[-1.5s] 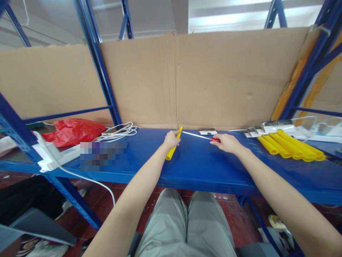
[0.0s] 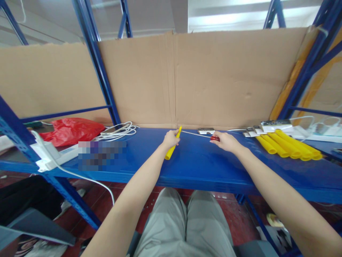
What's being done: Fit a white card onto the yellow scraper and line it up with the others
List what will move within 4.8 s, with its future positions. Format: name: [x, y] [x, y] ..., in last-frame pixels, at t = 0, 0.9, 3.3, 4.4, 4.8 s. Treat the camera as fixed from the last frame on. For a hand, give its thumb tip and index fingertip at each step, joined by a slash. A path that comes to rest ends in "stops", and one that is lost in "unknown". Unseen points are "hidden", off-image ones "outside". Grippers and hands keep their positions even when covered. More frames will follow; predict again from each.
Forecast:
yellow plastic scraper: [174, 143] [175, 144] [175, 144] [180, 141] [180, 142]
red-handled screwdriver: [206, 137] [207, 138] hidden [228, 141] [233, 143]
left hand: [177, 140]/[180, 132] [180, 140]/[181, 131] [178, 137]/[179, 130] [181, 139]/[177, 132] [186, 135]/[184, 130]

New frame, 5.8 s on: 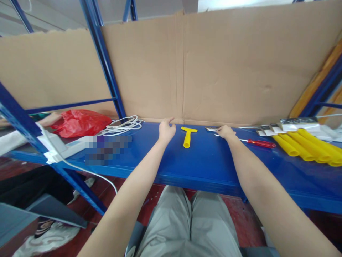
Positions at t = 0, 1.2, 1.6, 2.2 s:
white card with black print: [213, 129] [215, 132] [212, 119] [212, 118]
left hand: [172, 125]/[175, 118] [171, 126]/[175, 120] [174, 127]/[175, 119] [190, 135]/[187, 128]
right hand: [215, 131]/[216, 131] [216, 134]/[222, 129] [213, 122]/[220, 119] [213, 121]/[222, 116]

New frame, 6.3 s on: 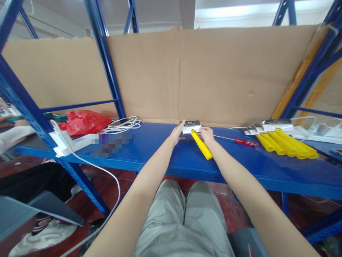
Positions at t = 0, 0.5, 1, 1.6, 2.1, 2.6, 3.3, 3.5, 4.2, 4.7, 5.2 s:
yellow plastic scraper: [199, 142] [199, 145] [200, 147] [200, 148] [228, 124] [267, 129] [243, 133] [243, 133] hidden hidden hidden
white card with black print: [191, 127] [188, 133] [185, 134] [183, 135] [210, 118] [262, 121] [238, 128] stops
left hand: [185, 121]/[187, 125] [187, 133]/[185, 129] [183, 132]/[178, 126] [180, 131]/[175, 126] [177, 125]/[172, 121] [186, 131]/[185, 123] [188, 134]/[190, 127] [190, 138]/[193, 132] [148, 129]/[139, 123] [159, 126]/[154, 119] [159, 128]/[161, 126]
right hand: [198, 129]/[199, 128] [191, 133]/[196, 127] [190, 140]/[189, 133] [189, 141]/[185, 141] [217, 123]/[212, 123] [260, 132]/[260, 130] [240, 135]/[238, 136] [243, 132]/[239, 134] [239, 129]/[234, 127] [233, 135]/[233, 138] [230, 139]/[231, 142]

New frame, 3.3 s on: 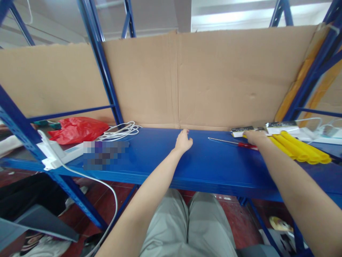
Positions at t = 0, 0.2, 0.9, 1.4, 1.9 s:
left hand: [189, 139]/[190, 132] [191, 143]/[194, 137] [147, 135]/[137, 129] [158, 132]/[153, 125] [158, 134]/[161, 131]
right hand: [243, 138]/[241, 139] [247, 135]/[243, 137] [242, 133]/[236, 130] [237, 139]/[236, 142] [233, 143]/[234, 146]

